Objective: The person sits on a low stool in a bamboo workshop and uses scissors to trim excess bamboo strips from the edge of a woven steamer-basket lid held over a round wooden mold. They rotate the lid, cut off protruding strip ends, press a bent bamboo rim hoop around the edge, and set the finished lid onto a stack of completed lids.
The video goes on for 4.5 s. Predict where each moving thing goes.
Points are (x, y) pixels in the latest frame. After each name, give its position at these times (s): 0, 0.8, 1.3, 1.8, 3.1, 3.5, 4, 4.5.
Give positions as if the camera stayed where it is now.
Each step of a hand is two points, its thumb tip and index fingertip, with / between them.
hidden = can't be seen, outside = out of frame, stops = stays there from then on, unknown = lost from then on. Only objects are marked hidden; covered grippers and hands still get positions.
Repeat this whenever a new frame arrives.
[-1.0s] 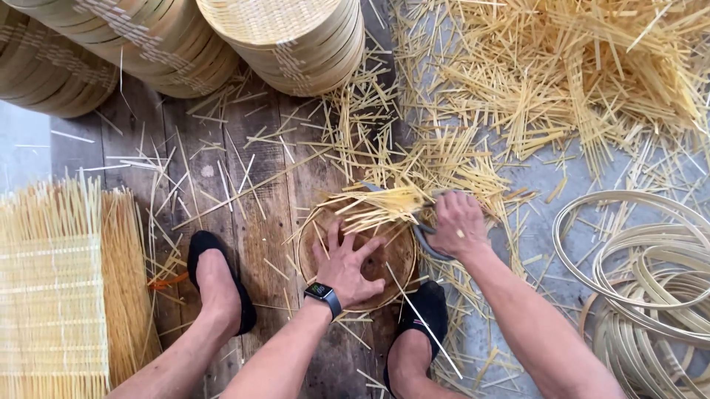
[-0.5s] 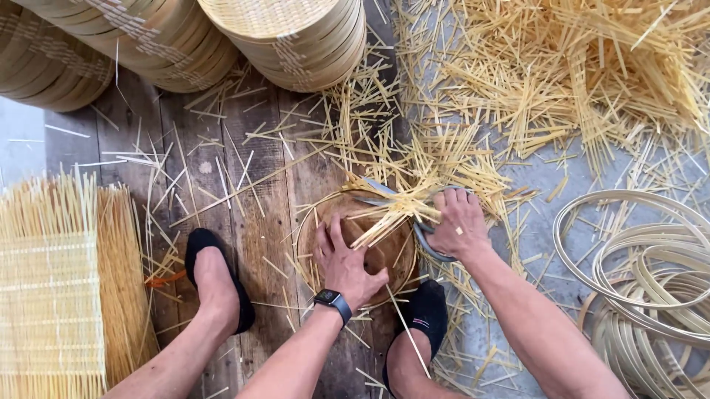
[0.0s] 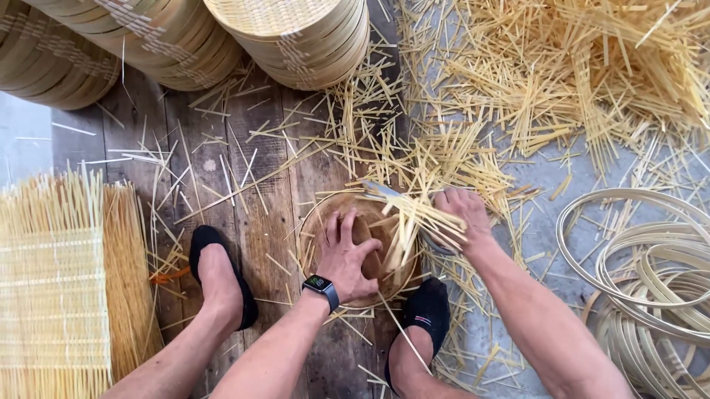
grey metal scissors: (413, 211) (468, 210) (478, 252) (436, 227) (486, 211) stops
round wooden mold with bamboo lid: (358, 246) (353, 249) (360, 248) (357, 252) (360, 264) (364, 263) (364, 269) (362, 244)
bunch of bamboo strip offcuts: (419, 218) (442, 184) hidden hidden hidden hidden hidden hidden
left hand: (373, 282)/(376, 248) (353, 296)/(371, 264) (388, 280)/(348, 217) (357, 290)/(367, 237) (391, 207)/(373, 205) (320, 223)/(314, 236) (313, 240)/(307, 240) (315, 267)/(311, 266)
right hand: (428, 217)/(442, 204) (470, 205)/(482, 208) (488, 270)/(494, 262) (445, 248)/(463, 226) (413, 251)/(416, 250) (418, 269)/(428, 261) (416, 265)/(420, 258) (405, 270)/(399, 268)

